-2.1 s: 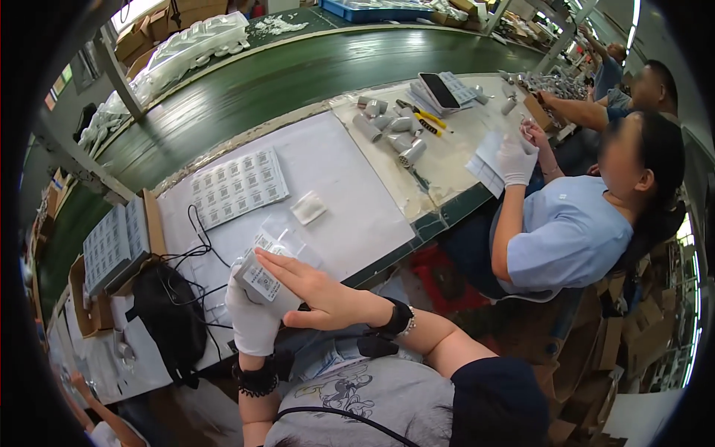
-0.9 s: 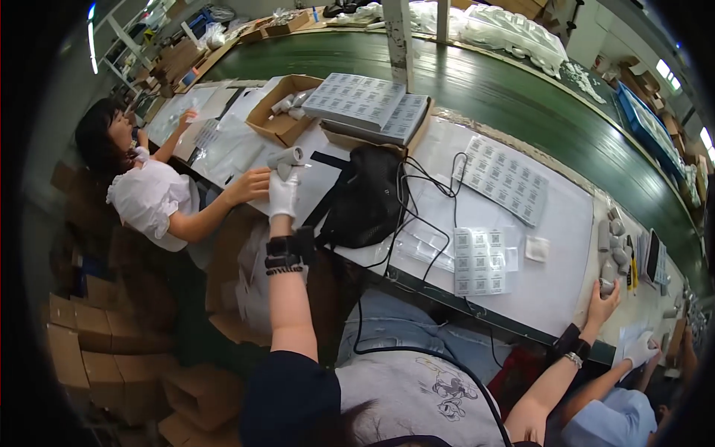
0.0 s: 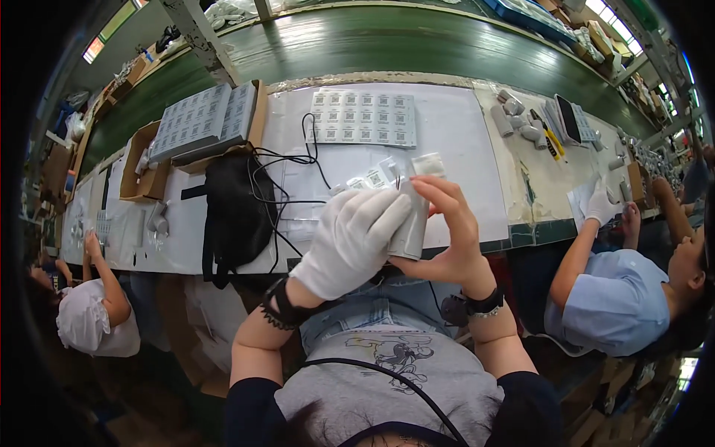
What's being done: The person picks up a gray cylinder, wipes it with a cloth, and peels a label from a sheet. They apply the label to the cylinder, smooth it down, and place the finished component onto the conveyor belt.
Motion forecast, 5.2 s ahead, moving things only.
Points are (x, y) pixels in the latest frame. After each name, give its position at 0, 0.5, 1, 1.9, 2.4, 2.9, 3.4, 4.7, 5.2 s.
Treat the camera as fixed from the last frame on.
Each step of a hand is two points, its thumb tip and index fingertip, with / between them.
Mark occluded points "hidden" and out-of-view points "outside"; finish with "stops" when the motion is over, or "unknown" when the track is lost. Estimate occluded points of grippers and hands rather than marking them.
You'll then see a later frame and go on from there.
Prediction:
gray cylindrical component: (410, 220) (395, 214) (367, 217) (378, 240) (378, 224) (423, 227) (404, 224) (361, 222) (369, 235)
small QR label sheet: (373, 181) (373, 181) (373, 181) (373, 181) (373, 181) (373, 181) (373, 181) (400, 211) (399, 232)
left hand: (392, 231)/(403, 200) (406, 227)/(398, 208) (359, 170)/(385, 188) (393, 197)/(414, 201) (406, 228)/(399, 207) (401, 227)/(397, 199) (409, 244)/(397, 201) (371, 225)/(363, 204) (377, 236)/(372, 221)
right hand: (399, 253)/(419, 183) (406, 245)/(415, 208) (370, 248)/(376, 228) (376, 267)/(392, 199) (380, 261)/(390, 203) (427, 282)/(405, 187) (417, 264)/(413, 183) (432, 210)/(441, 181) (400, 244)/(398, 223)

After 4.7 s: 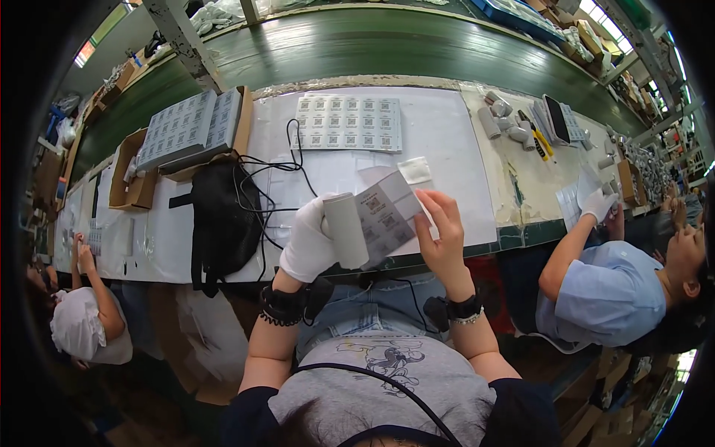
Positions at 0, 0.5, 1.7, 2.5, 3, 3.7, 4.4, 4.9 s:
gray cylindrical component: (345, 230) (351, 244) (335, 218) (357, 220) (358, 199) (358, 228) (367, 243) (366, 243)
small QR label sheet: (385, 217) (384, 238) (378, 239) (391, 241) (387, 242) (371, 194) stops
QR code label: hidden hidden hidden (393, 203) (385, 204) (387, 218) (370, 242) (371, 242)
left hand: (356, 232)/(348, 210) (362, 242)/(358, 228) (351, 225)/(337, 202) (372, 228)/(361, 212) (371, 210)/(362, 193) (374, 224)/(366, 197) (381, 239)/(372, 216) (381, 239)/(374, 218)
right hand: (418, 214)/(427, 186) (386, 250)/(384, 228) (403, 239)/(403, 239) (399, 210)/(401, 190) (403, 208)/(404, 201) (398, 223)/(402, 207) (384, 228)/(415, 215) (384, 228)/(413, 216)

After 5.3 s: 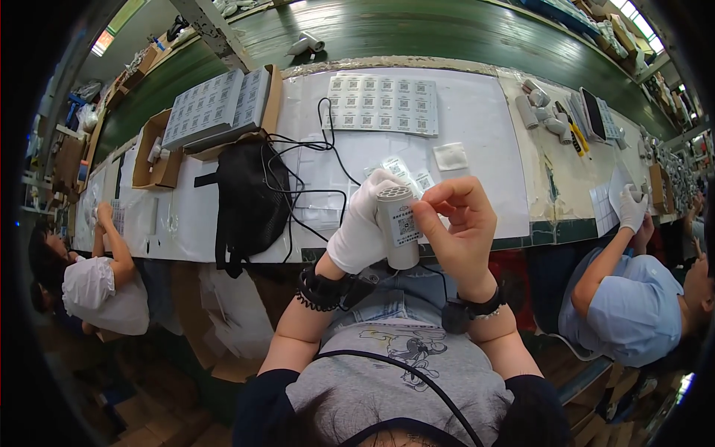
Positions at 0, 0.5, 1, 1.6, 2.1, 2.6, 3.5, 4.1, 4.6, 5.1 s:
gray cylindrical component: (398, 227) (391, 205) (391, 205) (406, 208) (407, 210) (382, 228) (201, 212) stops
QR code label: (406, 223) (395, 199) (399, 194) hidden hidden (386, 225) hidden hidden hidden hidden
left hand: (413, 222)/(407, 200) (406, 207)/(392, 179) (397, 213)/(383, 185) (403, 241)/(394, 181) (387, 237)/(406, 197) (411, 251)/(404, 224) (186, 208)/(190, 204) (195, 215)/(201, 210) (196, 218)/(207, 209) (198, 215)/(207, 208)
right hand: (418, 208)/(433, 196) (383, 239)/(411, 168) (377, 260)/(405, 169) (411, 228)/(421, 152) (435, 225)/(416, 152) (401, 239)/(385, 187) (373, 96)/(375, 86) unknown

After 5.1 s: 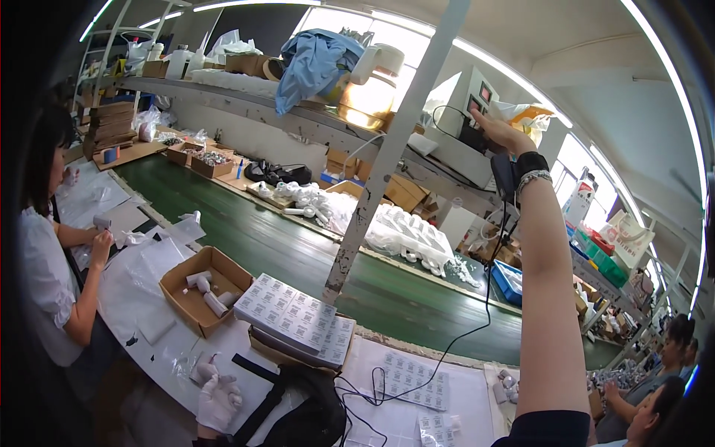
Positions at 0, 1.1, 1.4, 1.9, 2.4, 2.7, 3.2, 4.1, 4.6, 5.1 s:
gray cylindrical component: (206, 371) (188, 354) (217, 374) stops
gray cylindrical component: (499, 392) (499, 392) (499, 392) (494, 386) (500, 393) (497, 389) (503, 396) (498, 396) (510, 392) outside
left hand: (211, 376)/(223, 377) (182, 347)/(190, 357) (193, 353)/(207, 370) outside outside outside outside outside outside outside/(416, 446)
right hand: (472, 111)/(483, 119) (553, 411)/(557, 400) (502, 414)/(508, 404) (485, 396)/(496, 384) (496, 403)/(504, 391) (495, 399)/(502, 387) (505, 406)/(511, 394) (500, 405)/(506, 394) (509, 401)/(511, 392) outside/(457, 438)

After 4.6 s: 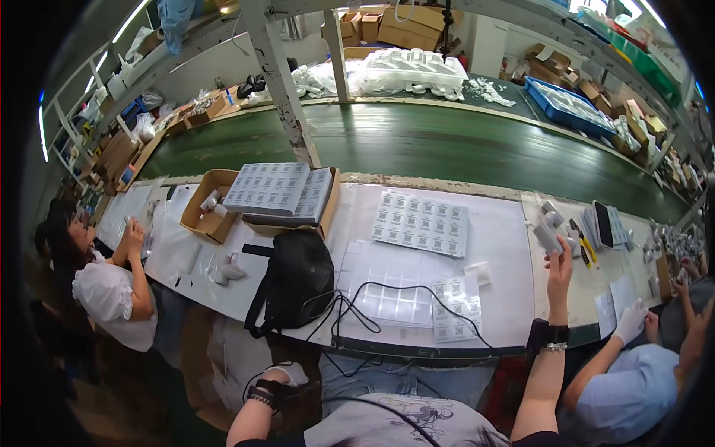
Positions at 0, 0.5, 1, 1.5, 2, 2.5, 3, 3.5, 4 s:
gray cylindrical component: (547, 237) (421, 325) (405, 316) (423, 315) (462, 305) (463, 295) (447, 309) (429, 353) (447, 354)
left hand: (298, 384)/(294, 381) (360, 352)/(363, 315) (427, 328)/(413, 303) (438, 309)/(421, 303) (462, 313)/(475, 287) (461, 302)/(470, 274) (453, 322)/(456, 288) (443, 351)/(446, 340) (460, 351)/(454, 354)
right hand: (550, 250)/(552, 236) (436, 322)/(439, 305) (411, 342)/(421, 311) (407, 338)/(409, 329) (440, 318)/(449, 294) (429, 313)/(436, 295) (422, 321)/(428, 301) (407, 360)/(400, 330) (424, 328)/(425, 309)

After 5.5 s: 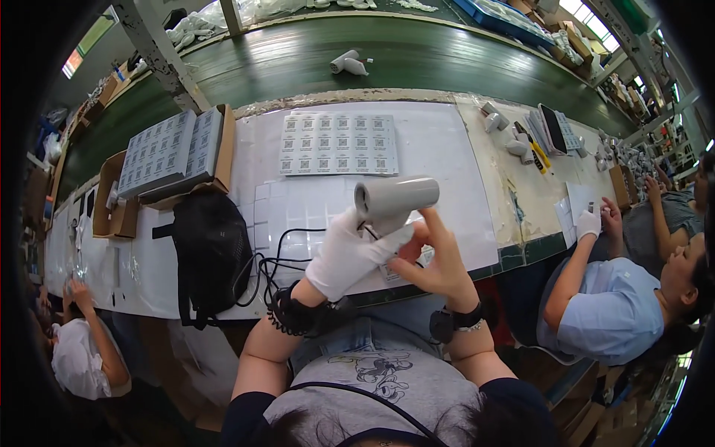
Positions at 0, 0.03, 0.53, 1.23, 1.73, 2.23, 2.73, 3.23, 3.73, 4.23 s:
gray cylindrical component: (397, 197) (396, 201) (424, 224) (409, 242) (398, 244) (405, 236) (357, 238) (371, 226) (368, 207) (374, 212)
small QR label sheet: (409, 261) (409, 261) (409, 261) (409, 261) (409, 261) (409, 261) (409, 261) (405, 232) (397, 244) (396, 246)
left hand: (403, 237)/(399, 212) (396, 235)/(390, 203) (348, 213)/(356, 181) (397, 220)/(390, 237) (384, 205)/(388, 243) (395, 240)/(378, 235) (379, 256)/(369, 242) (398, 240)/(395, 224) (393, 231)/(386, 223) (395, 237)/(389, 227)
right hand: (402, 250)/(406, 197) (408, 249)/(410, 195) (434, 220)/(435, 176) (427, 231)/(415, 194) (412, 247)/(402, 196) (402, 250)/(406, 197) (416, 220)/(413, 187) (418, 233)/(421, 212) (414, 233)/(411, 216) (414, 230)/(412, 220)

